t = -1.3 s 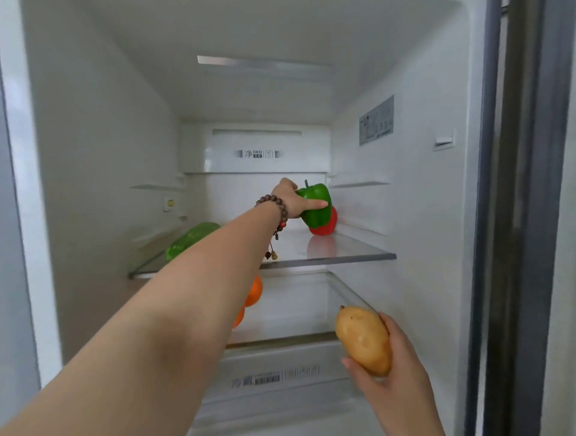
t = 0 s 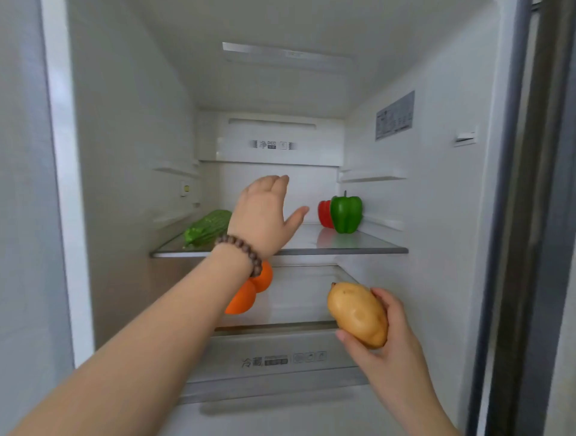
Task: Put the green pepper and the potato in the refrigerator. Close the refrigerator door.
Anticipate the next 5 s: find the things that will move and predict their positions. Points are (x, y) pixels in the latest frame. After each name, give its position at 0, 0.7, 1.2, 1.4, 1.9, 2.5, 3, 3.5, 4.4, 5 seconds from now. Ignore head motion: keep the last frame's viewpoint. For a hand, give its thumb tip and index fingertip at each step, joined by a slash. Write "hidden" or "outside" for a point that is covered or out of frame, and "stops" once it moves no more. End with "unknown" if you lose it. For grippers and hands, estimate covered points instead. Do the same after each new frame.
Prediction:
yellow potato: (357, 314) (284, 205) (282, 218) stops
refrigerator door: (563, 270) (563, 270) (563, 270) (563, 270) (563, 270) (563, 270) (563, 270) outside hidden (354, 319)
left hand: (306, 205)/(284, 176) (284, 255)/(269, 254) (283, 250)/(267, 254) (283, 250)/(267, 256) (274, 264)/(268, 255) outside/(295, 358) unknown
right hand: (334, 337)/(366, 288) (284, 220)/(287, 191) (285, 230)/(283, 204) (287, 228)/(284, 192) (292, 225)/(301, 204) outside/(438, 410) unknown

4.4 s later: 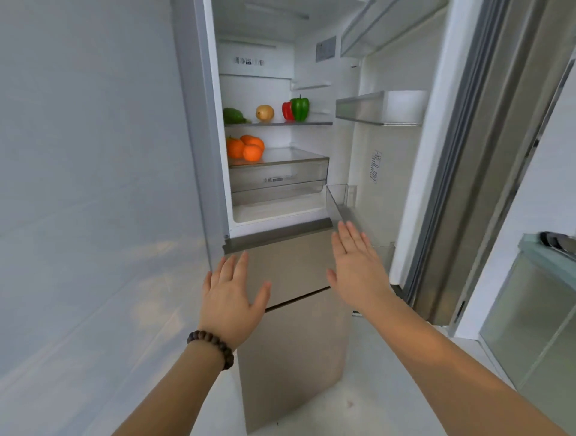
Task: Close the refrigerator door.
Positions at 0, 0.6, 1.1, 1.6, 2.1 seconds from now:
refrigerator door: (400, 126) (321, 117) (309, 125) (284, 127) (279, 135)
left hand: (268, 280)/(243, 248) (250, 256)/(223, 234) (215, 254)/(187, 237) (188, 247)/(162, 230) (182, 243)/(158, 228)
right hand: (327, 262)/(335, 223) (288, 262)/(278, 235) (257, 254)/(248, 229) (216, 217)/(213, 205) (216, 217)/(212, 204)

